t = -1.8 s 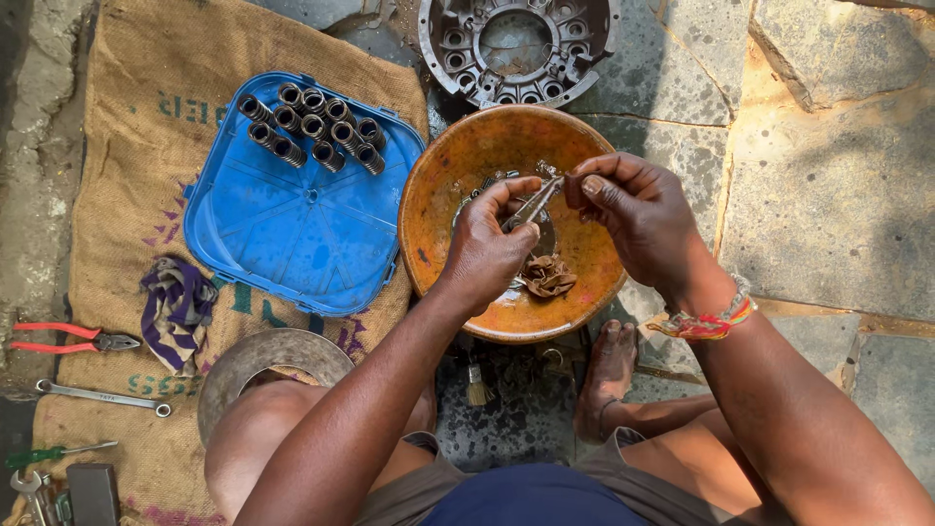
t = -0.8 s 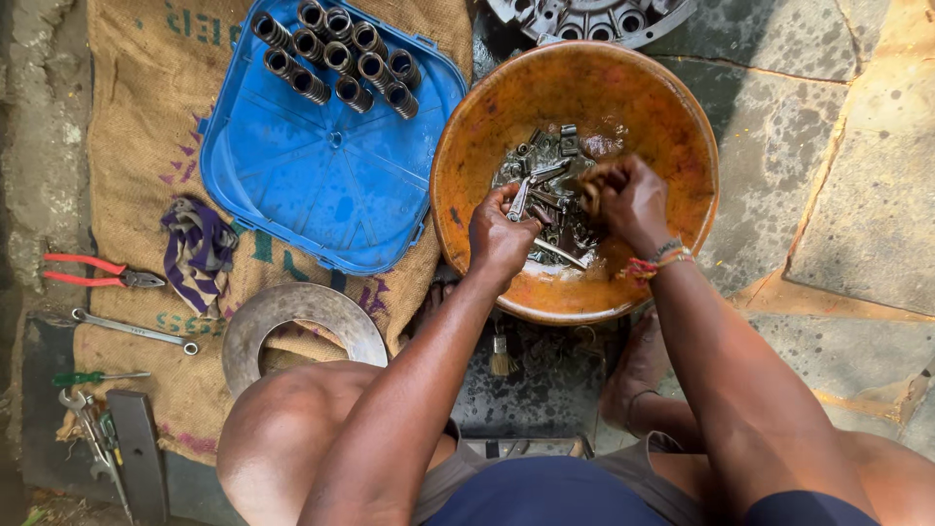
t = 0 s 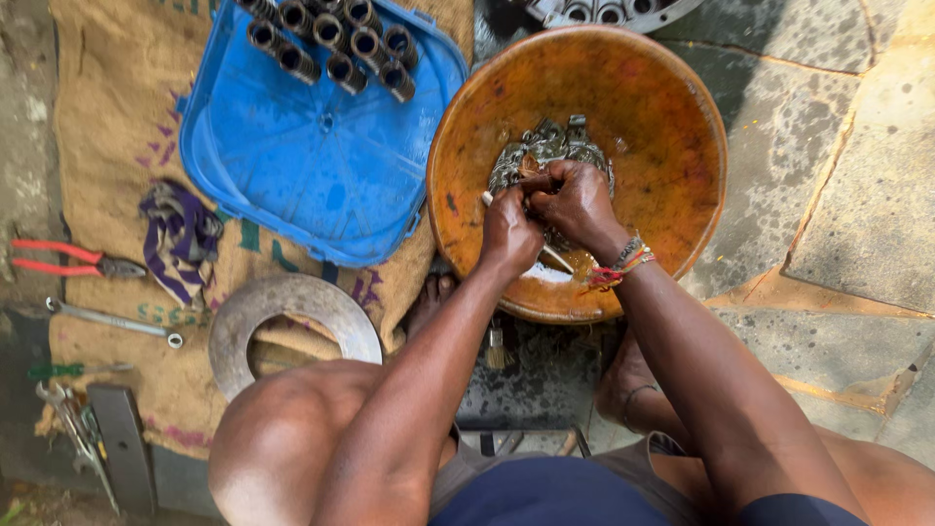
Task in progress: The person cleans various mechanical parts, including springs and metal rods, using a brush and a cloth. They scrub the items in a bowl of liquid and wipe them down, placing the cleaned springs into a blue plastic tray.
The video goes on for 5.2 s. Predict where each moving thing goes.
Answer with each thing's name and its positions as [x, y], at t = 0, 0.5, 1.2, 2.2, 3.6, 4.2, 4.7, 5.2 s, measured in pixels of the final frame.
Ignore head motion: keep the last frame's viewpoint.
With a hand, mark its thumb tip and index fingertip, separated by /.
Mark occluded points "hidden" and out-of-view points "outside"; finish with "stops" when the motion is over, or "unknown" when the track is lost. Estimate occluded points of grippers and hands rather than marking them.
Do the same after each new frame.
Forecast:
metal clutch lever: [526, 197] [533, 196] [523, 209] [566, 186] [643, 203] [636, 194] [627, 213] [631, 204]
wet brown rag: [538, 183] [591, 160] [541, 180] [615, 251] stops
brown sandpaper piece: hidden hidden hidden [608, 150] [717, 153] [700, 149] [665, 118] [686, 136]
left hand: [536, 221]/[541, 193] [532, 227]/[528, 195] [533, 225]/[524, 196] [560, 204]/[559, 181] [661, 227]/[658, 176] [646, 207]/[643, 174] stops
right hand: [541, 196]/[551, 190] [584, 175]/[589, 161] [542, 178]/[535, 164] [616, 155]/[598, 148] [725, 176]/[715, 123] [708, 169]/[681, 136] [667, 131]/[651, 125] [693, 149]/[671, 134]

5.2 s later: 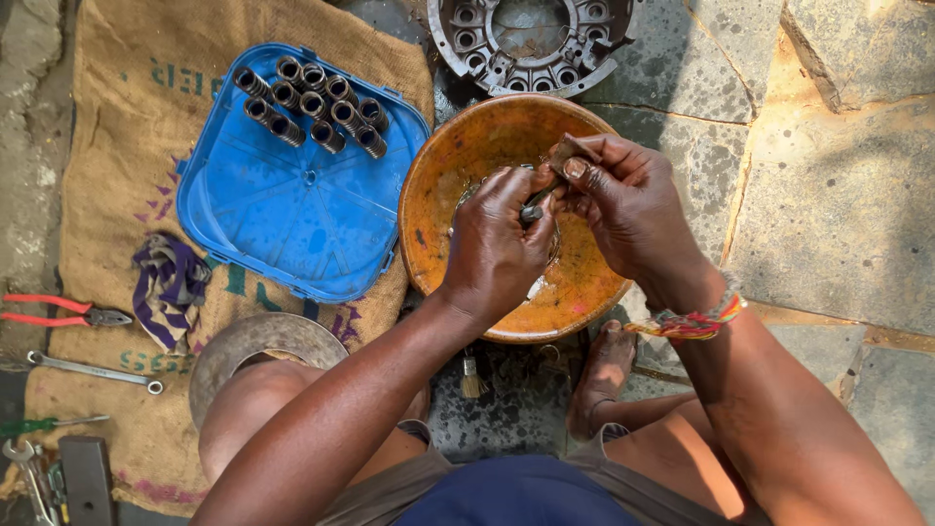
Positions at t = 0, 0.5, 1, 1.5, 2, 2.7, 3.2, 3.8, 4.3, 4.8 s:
metal clutch lever: [539, 199] [543, 203] [549, 211] [540, 195] [538, 195] [549, 206] [535, 196] [541, 210] [548, 191] [556, 188]
brown sandpaper piece: [571, 153] [567, 146] [573, 147] [579, 134] [580, 156] [578, 149] [577, 155] [567, 151] [576, 164] [613, 135]
left hand: [548, 200]/[545, 180] [553, 207]/[552, 180] [561, 210]/[561, 185] [548, 204]/[544, 181] [547, 208]/[549, 165] [556, 209]/[555, 190] [548, 204]/[549, 184] [560, 211]/[550, 196] [550, 204]/[545, 189] [547, 221]/[549, 197]
right hand: [577, 161]/[562, 153] [573, 156]/[557, 151] [574, 156]/[562, 158] [595, 148]/[567, 148] [589, 170]/[575, 147] [580, 166]/[567, 163] [586, 167]/[566, 161] [561, 164]/[557, 164] [579, 170]/[562, 158] [621, 142]/[603, 134]

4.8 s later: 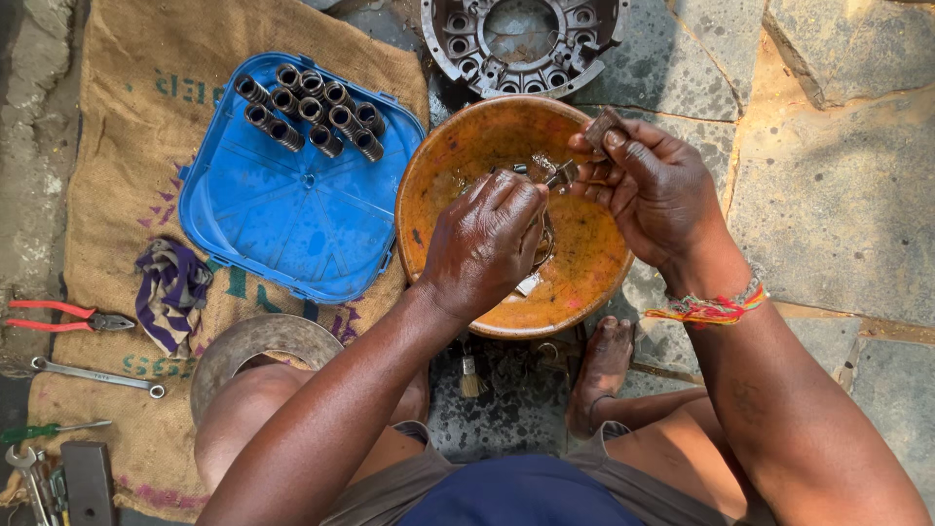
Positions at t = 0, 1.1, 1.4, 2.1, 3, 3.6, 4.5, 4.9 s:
metal clutch lever: [549, 184] [535, 185] [546, 189] [542, 193] [525, 178] [514, 194] [533, 190] [535, 196]
brown sandpaper piece: [605, 131] [564, 165] [567, 149] [554, 148] [593, 125] [609, 188] [576, 166] [559, 193]
left hand: [542, 216]/[542, 193] [539, 198]/[534, 178] [552, 203]/[548, 181] [547, 207]/[539, 193] [539, 184]/[544, 163] [512, 167]/[540, 164] [550, 220]/[555, 179] [553, 237]/[553, 171]
right hand: [613, 139]/[595, 131] [566, 177]/[552, 157] [570, 164]/[563, 158] [561, 168]/[557, 169] [597, 141]/[580, 141] [573, 190]/[588, 210] [575, 177]/[583, 139] [555, 205]/[551, 182]

